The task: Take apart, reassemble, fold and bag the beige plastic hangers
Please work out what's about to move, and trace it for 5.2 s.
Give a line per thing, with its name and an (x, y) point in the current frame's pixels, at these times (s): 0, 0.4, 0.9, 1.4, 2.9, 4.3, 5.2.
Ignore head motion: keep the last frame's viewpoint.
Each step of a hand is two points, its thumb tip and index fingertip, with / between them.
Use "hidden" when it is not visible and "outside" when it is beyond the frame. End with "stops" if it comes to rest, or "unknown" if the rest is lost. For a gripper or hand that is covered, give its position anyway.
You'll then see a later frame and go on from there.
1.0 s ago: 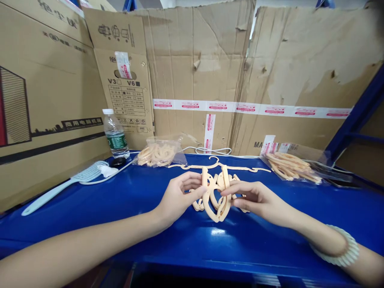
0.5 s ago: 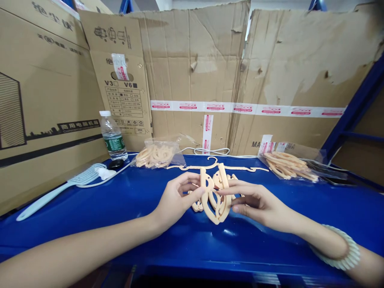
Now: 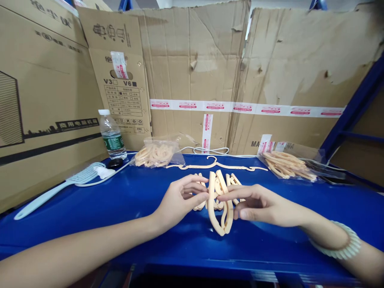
beige folding plastic hanger: (220, 205) (261, 182) (258, 193) (257, 191) (248, 187) stops
beige folding plastic hanger: (215, 164) (215, 164) (215, 164) (215, 164) (215, 164) (241, 133) (212, 164)
left hand: (211, 196)/(208, 183) (204, 193)/(204, 177) (216, 237)/(225, 205) (217, 242)/(224, 203) (199, 187)/(203, 183) (188, 170)/(185, 159) (193, 174)/(189, 167)
right hand: (240, 215)/(221, 201) (258, 180)/(256, 183) (265, 210)/(253, 192) (258, 208)/(250, 184) (251, 163)/(242, 161) (268, 153)/(273, 155) (254, 169)/(245, 168)

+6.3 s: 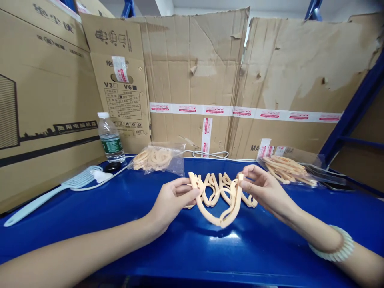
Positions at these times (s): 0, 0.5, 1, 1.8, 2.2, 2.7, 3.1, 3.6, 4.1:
beige folding plastic hanger: (249, 198) (249, 198) (249, 198) (249, 198) (249, 198) (249, 198) (249, 198) (249, 198) (249, 190)
beige folding plastic hanger: (218, 208) (215, 200) (215, 204) (215, 204) (215, 205) (218, 211) (262, 179) (267, 192) (267, 187)
beige folding plastic hanger: (190, 200) (190, 200) (190, 200) (190, 200) (190, 200) (190, 200) (190, 200) (190, 200) (195, 186)
left hand: (202, 190)/(200, 183) (205, 193)/(202, 185) (207, 197)/(204, 188) (208, 195)/(204, 189) (209, 197)/(205, 192) (210, 202)/(209, 196) (208, 203)/(210, 194) (205, 207)/(211, 202) (213, 224)/(216, 194)
right hand: (239, 181)/(243, 175) (232, 207)/(222, 191) (228, 212)/(215, 197) (230, 209)/(228, 212) (229, 210)/(226, 215) (229, 217)/(213, 210) (258, 178)/(252, 180) (268, 198)/(270, 194) (240, 208)/(235, 183)

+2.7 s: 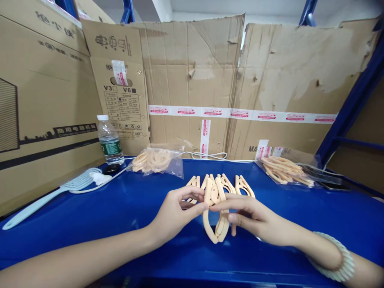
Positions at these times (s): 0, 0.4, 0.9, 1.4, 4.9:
beige folding plastic hanger: (244, 187) (244, 187) (244, 187) (247, 190) (230, 170)
beige folding plastic hanger: (215, 211) (258, 180) (264, 192) (263, 187) (244, 172)
beige folding plastic hanger: (210, 187) (210, 187) (210, 187) (210, 189) (202, 167)
beige folding plastic hanger: (193, 185) (193, 185) (193, 185) (193, 187) (189, 167)
left hand: (208, 203)/(207, 197) (206, 204)/(208, 195) (204, 207)/(210, 202) (211, 224)/(214, 195) (179, 170)/(178, 154)
right hand: (227, 217)/(211, 211) (255, 179)/(250, 181) (266, 199)/(267, 195) (238, 209)/(233, 183) unknown

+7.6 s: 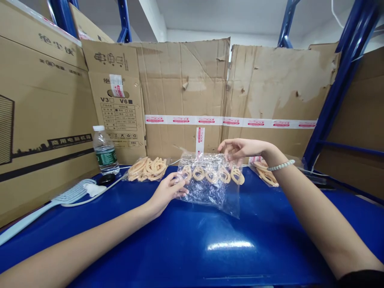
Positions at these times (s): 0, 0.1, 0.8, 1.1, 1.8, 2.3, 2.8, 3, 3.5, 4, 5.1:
beige folding plastic hanger: (237, 176) (237, 176) (237, 176) (237, 176) (237, 176) (237, 176) (240, 183) (245, 187) (233, 175) (214, 218) (212, 198)
clear plastic bag: (209, 184) (210, 187) (206, 217) (200, 212) (202, 209) (209, 207) (209, 210) (210, 209) (211, 208) (208, 205) (207, 211)
left hand: (187, 179)/(183, 174) (188, 181)/(183, 175) (187, 185)/(187, 172) (183, 180)/(179, 170) (180, 178)/(176, 167) (197, 206)/(203, 204) (196, 224)/(208, 225) (196, 224)/(209, 221) (197, 225)/(213, 215) (199, 227)/(215, 212) (200, 229)/(218, 212)
right hand: (229, 161)/(219, 153) (229, 162)/(219, 155) (212, 178)/(210, 180) (216, 175)/(212, 176) (214, 173)/(217, 174) (233, 174)/(229, 170) (241, 183)/(241, 179) (260, 190)/(251, 189) (250, 173)/(247, 164) (245, 236)/(223, 229) (220, 216)/(213, 212)

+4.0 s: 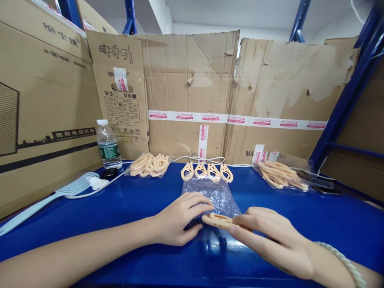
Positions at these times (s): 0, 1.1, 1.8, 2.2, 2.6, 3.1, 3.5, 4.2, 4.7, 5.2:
beige folding plastic hanger: (226, 174) (226, 174) (226, 174) (226, 174) (233, 179) (241, 175) (224, 181) (203, 215) (196, 196) (197, 193)
beige folding plastic hanger: (221, 222) (215, 197) (220, 201) stops
clear plastic bag: (210, 204) (208, 209) (216, 212) (214, 213) (214, 215) (216, 216) (213, 215) (208, 212) stops
left hand: (200, 225)/(217, 211) (201, 228)/(220, 211) (202, 227)/(220, 217) (201, 222)/(217, 220) (200, 222)/(216, 220) (199, 220)/(216, 219) (199, 219)/(217, 216) (194, 219)/(217, 205) (196, 220)/(219, 209) (193, 221)/(219, 211)
right hand: (249, 239)/(226, 230) (222, 215)/(214, 211) (237, 186)/(234, 192) (241, 178)/(225, 169) (244, 181)/(229, 176) (249, 166)/(246, 167) (247, 167)/(244, 156) (212, 228)/(205, 226) (207, 225)/(199, 215) (209, 228)/(199, 216)

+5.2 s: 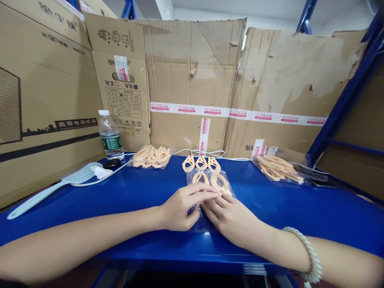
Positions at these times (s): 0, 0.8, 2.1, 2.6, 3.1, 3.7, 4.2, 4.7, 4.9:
beige folding plastic hanger: (214, 165) (214, 165) (234, 171) (239, 165) (237, 176) (222, 193) (214, 184) stops
clear plastic bag: (210, 199) (215, 206) (212, 205) (216, 204) (214, 205) (210, 203) (210, 203) (217, 205) (218, 206)
left hand: (197, 207)/(221, 197) (200, 193)/(210, 188) (204, 200)/(207, 193) (205, 211)/(206, 199) (198, 195)/(211, 203) (197, 198)/(218, 192) (198, 205)/(213, 208) (197, 211)/(204, 217) (197, 209)/(205, 214)
right hand: (210, 214)/(201, 203) (238, 170)/(229, 173) (243, 174)/(237, 171) (245, 159)/(242, 157) (253, 165)/(251, 156) (223, 207)/(218, 208) (221, 195)/(220, 197) (223, 163)/(210, 151) (212, 164)/(196, 162)

